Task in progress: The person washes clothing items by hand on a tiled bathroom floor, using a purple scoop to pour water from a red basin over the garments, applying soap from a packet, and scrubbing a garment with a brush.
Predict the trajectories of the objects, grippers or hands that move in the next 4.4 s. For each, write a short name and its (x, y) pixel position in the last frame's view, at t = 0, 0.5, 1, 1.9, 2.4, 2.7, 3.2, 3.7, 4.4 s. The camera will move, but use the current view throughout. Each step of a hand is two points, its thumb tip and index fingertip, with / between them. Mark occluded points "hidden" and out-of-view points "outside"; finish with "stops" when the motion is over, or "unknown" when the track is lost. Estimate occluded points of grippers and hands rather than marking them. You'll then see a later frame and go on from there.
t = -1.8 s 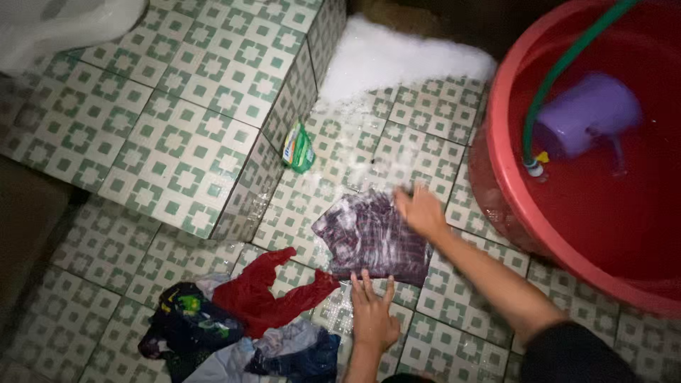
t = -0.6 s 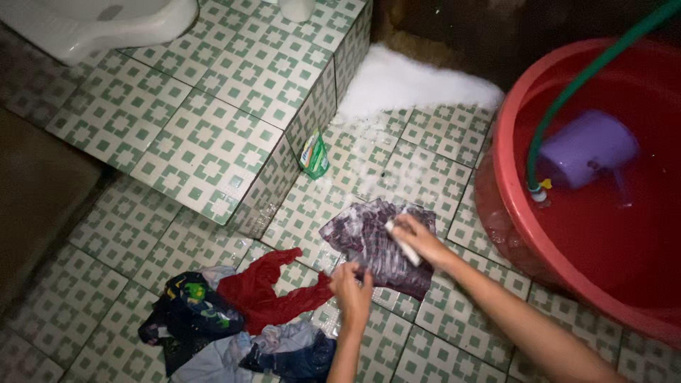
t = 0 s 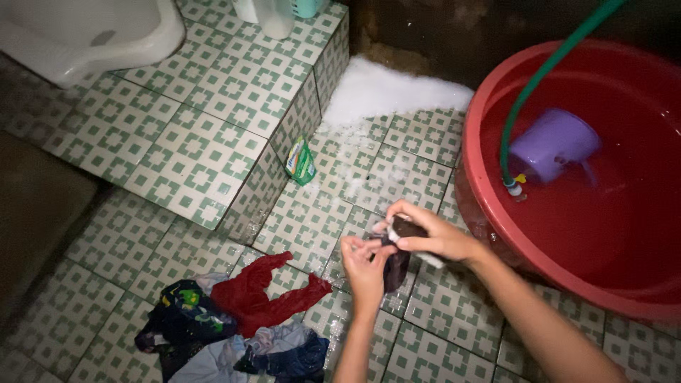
dark purple plaid garment: (393, 266) (399, 255) (377, 182) (386, 246) (383, 231) (394, 241) stops
scrub brush: (413, 237) (425, 234) (463, 199) (370, 283) (362, 266) (365, 256) (355, 270) (343, 232) (349, 256)
left hand: (389, 248)/(365, 243) (376, 254)/(373, 244) (357, 219)/(366, 204) (397, 319)/(384, 295) (392, 315)/(382, 286) (400, 331)/(390, 297) (401, 327)/(390, 292) (392, 327)/(385, 289) (397, 334)/(387, 295)
right hand: (397, 245)/(386, 221) (411, 235)/(408, 211) (456, 190)/(473, 173) (371, 283)/(366, 271) (359, 262)/(360, 250) (363, 219)/(374, 213) (343, 268)/(350, 257) (335, 248)/(347, 242) (343, 252)/(355, 250)

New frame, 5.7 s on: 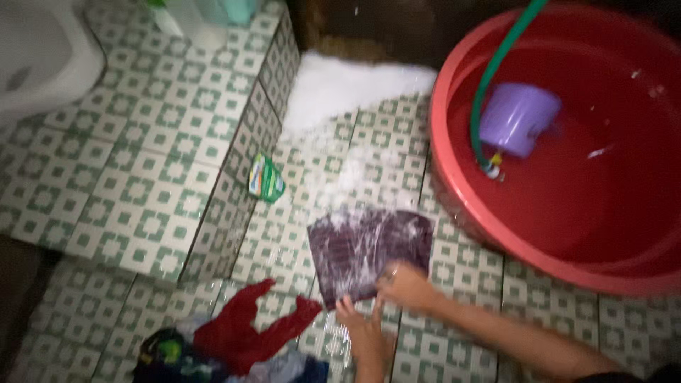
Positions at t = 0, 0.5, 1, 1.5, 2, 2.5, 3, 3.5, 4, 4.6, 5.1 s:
dark purple plaid garment: (368, 250) (365, 248) (369, 260) (374, 244) (381, 236) (374, 243) (383, 238) (382, 241) (382, 252) (391, 265) (389, 247)
scrub brush: (385, 279) (416, 217) (406, 218) (368, 267) (350, 261) (319, 212) (312, 217) (368, 258) (458, 243) stops
left hand: (399, 332)/(379, 290) (399, 326)/(379, 286) (404, 338)/(386, 296) (406, 337)/(383, 297) (408, 333)/(386, 295) (406, 327)/(380, 285) (405, 329)/(381, 287) (408, 335)/(386, 290) (373, 303)/(356, 277) (397, 300)/(385, 281) (393, 249)/(399, 242)
right hand: (382, 261)/(390, 254) (405, 234)/(413, 218) (397, 218)/(407, 219) (353, 248)/(362, 246) (341, 249)/(347, 243) (317, 231)/(321, 221) (306, 236)/(312, 225) (368, 234)/(366, 216) (431, 246)/(438, 229) (350, 241)/(349, 225) (378, 228)/(382, 211)

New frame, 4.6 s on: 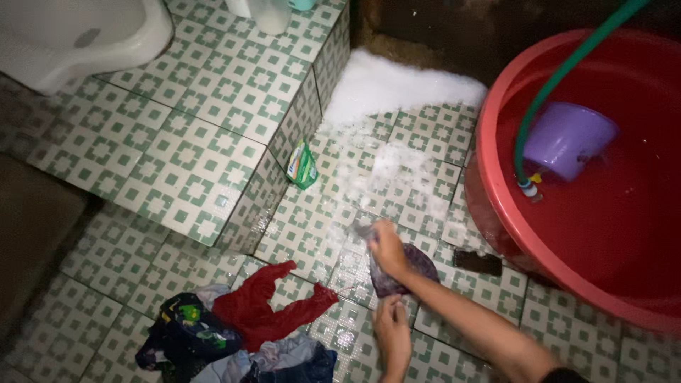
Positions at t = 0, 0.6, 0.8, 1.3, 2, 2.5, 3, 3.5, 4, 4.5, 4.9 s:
dark purple plaid garment: (404, 270) (406, 251) (407, 244) (415, 230) (383, 214) (394, 234) outside (365, 245) (330, 260) (278, 250) (278, 250)
red shirt: (264, 310) (264, 310) (264, 310) (264, 310) (264, 310) (264, 310) (264, 310) (264, 310) (264, 310) (262, 313) (320, 293)
left hand: (406, 304)/(396, 285) (410, 254)/(416, 248) (414, 253)/(424, 249) (446, 241)/(443, 237) (410, 212)/(405, 219) (405, 237)/(395, 233) (380, 285)/(356, 234) (332, 225)/(344, 214) (307, 235)/(316, 237) (240, 293)/(230, 292) (305, 277)/(307, 264)
right hand: (367, 240)/(369, 225) (399, 229)/(404, 215) (425, 228)/(395, 216) (406, 235)/(383, 217) (368, 187)/(376, 193) (384, 207)/(383, 204) outside/(521, 317) (358, 264)/(360, 231) (325, 232)/(330, 231) (311, 270)/(307, 256) (331, 282)/(315, 238)

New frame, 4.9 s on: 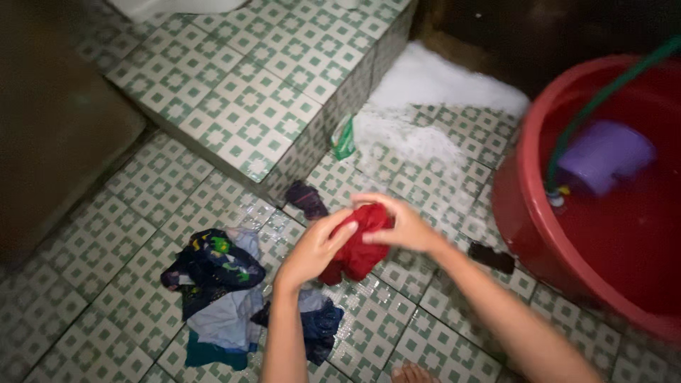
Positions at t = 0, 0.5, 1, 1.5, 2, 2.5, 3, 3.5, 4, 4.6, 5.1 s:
red shirt: (360, 240) (460, 201) (502, 219) (481, 220) (439, 234) (453, 231) (454, 231) (427, 215) (429, 231) (436, 220) (436, 217)
left hand: (349, 224)/(351, 215) (340, 190)/(343, 191) (436, 224)/(438, 196) (440, 254)/(442, 251) (446, 226)/(446, 211) (433, 194)/(429, 198) (421, 225)/(416, 215) (429, 199)/(431, 192) (407, 196)/(415, 187) (415, 200)/(413, 193) (433, 207)/(437, 196)
right hand: (366, 238)/(359, 196) (491, 194)/(489, 177) (542, 210)/(509, 170) (504, 202)/(502, 168) (453, 235)/(457, 219) (481, 202)/(474, 197) (478, 208)/(464, 207) (433, 230)/(444, 176) (458, 214)/(449, 207) (454, 197)/(449, 193) (456, 203)/(457, 189)

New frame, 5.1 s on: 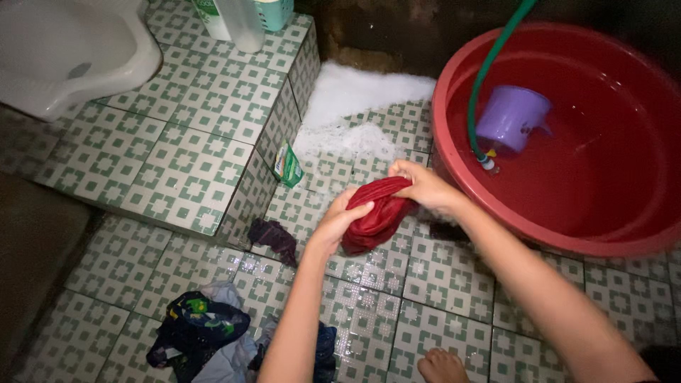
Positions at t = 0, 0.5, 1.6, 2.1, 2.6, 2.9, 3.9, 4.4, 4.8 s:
red shirt: (377, 213) (381, 222) (384, 217) (402, 198) (388, 202) (387, 178) (386, 208) (387, 212) (372, 216)
left hand: (371, 204)/(373, 193) (368, 202)/(377, 201) (367, 211)/(366, 207) (380, 227)/(384, 211) (384, 238)/(394, 221) (380, 212)/(375, 194) (360, 191)/(367, 195) (370, 198)/(369, 197) (352, 181)/(364, 191)
right hand: (392, 194)/(389, 182) (392, 204)/(389, 181) (387, 185)/(394, 175) (420, 147)/(419, 131) (410, 148)/(413, 136) (430, 130)/(434, 111) (401, 185)/(389, 180) (417, 184)/(418, 187) (406, 198)/(409, 188)

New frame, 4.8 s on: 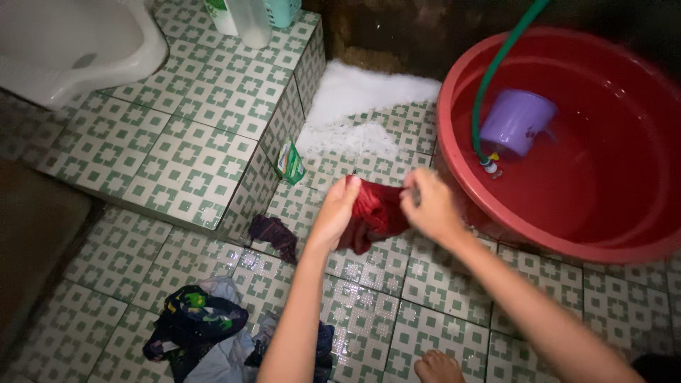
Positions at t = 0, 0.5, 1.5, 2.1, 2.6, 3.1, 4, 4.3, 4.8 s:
red shirt: (375, 213) (366, 210) (381, 213) (385, 217) (381, 177) (367, 214) (362, 206) stops
green soap packet: (289, 162) (289, 162) (289, 162) (289, 162) (289, 162) (289, 162) (304, 164) (371, 184) (396, 223)
left hand: (356, 177)/(367, 188) (381, 203)/(355, 185) (340, 188)/(351, 185) (340, 225)/(336, 209) (307, 180)/(321, 164) (335, 278)/(341, 270) (296, 183)/(299, 178) (355, 197)/(359, 193) (393, 233)/(390, 223)
right hand: (409, 195)/(412, 186) (381, 218)/(383, 206) (423, 166)/(413, 166) (417, 181)/(417, 174) (461, 129)/(462, 126) (417, 268)/(412, 265) (408, 258)/(400, 239) (387, 231)/(392, 189) (401, 246)/(399, 243)

